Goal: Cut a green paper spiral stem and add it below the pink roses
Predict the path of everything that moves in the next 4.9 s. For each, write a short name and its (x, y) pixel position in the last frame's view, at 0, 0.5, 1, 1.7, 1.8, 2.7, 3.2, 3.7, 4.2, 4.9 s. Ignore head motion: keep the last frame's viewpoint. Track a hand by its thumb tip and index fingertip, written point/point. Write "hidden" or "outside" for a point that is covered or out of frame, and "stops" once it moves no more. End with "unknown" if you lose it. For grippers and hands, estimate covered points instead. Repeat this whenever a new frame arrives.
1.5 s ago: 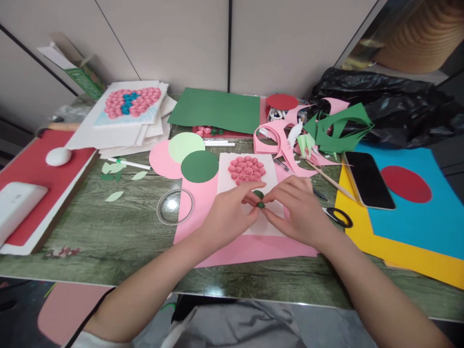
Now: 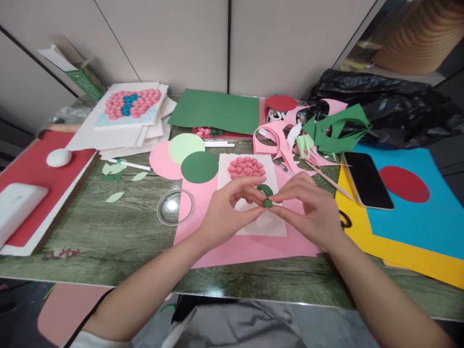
left hand: (263, 210)/(265, 180) (255, 207)/(264, 183) (267, 207)/(262, 178) (268, 207)/(261, 182) (268, 207)/(261, 182) (270, 211)/(263, 185) (268, 207)/(265, 186) (271, 210)/(267, 187) (270, 210)/(272, 204) (265, 202)/(268, 205)

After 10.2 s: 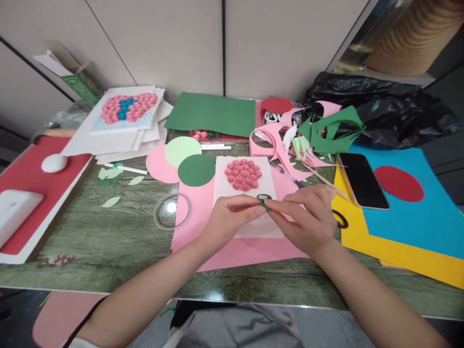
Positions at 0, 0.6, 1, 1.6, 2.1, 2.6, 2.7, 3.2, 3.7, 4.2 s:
dark green paper spiral: (265, 203) (264, 203) (261, 204) (264, 207) (261, 206) (260, 211) stops
left hand: (265, 211)/(266, 209) (266, 211)/(264, 211) (269, 215)/(265, 213) (269, 216)/(261, 211) (268, 215)/(257, 212) (265, 218)/(258, 216) (264, 218)/(258, 216) (265, 218)/(259, 217) (265, 218)/(258, 217) (265, 221)/(256, 221)
right hand: (270, 202)/(269, 203) (268, 205)/(268, 204) (267, 206)/(265, 208) (268, 207)/(270, 206) (277, 210)/(272, 204) (265, 209)/(262, 207) (265, 208)/(261, 207) (266, 207)/(263, 209) (265, 207)/(263, 208) (268, 208)/(265, 212)

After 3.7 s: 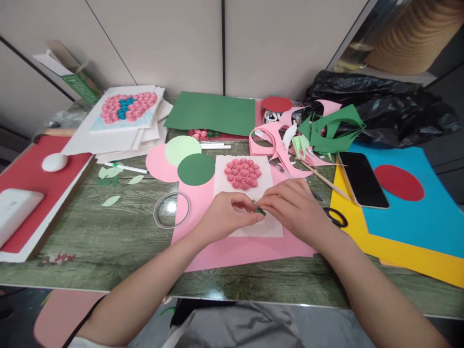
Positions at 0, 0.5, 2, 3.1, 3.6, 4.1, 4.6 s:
left hand: (265, 217)/(257, 216) (264, 220)/(255, 219) stops
right hand: (265, 206)/(263, 206) (268, 207)/(264, 211) (264, 210)/(263, 212) stops

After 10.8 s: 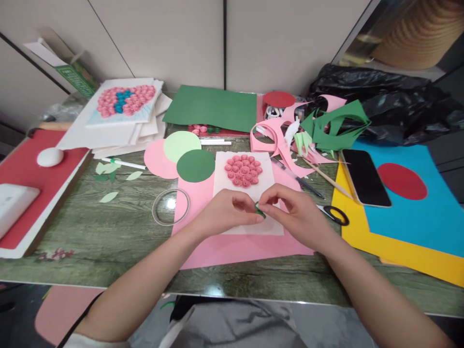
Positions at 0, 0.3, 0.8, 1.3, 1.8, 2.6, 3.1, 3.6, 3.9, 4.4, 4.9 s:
left hand: (264, 220)/(257, 219) (264, 220)/(256, 219) (262, 216)/(256, 217) (258, 215)/(256, 215) (256, 216)/(254, 217) (258, 214)/(255, 216) (258, 214)/(254, 215) (258, 216)/(253, 218) stops

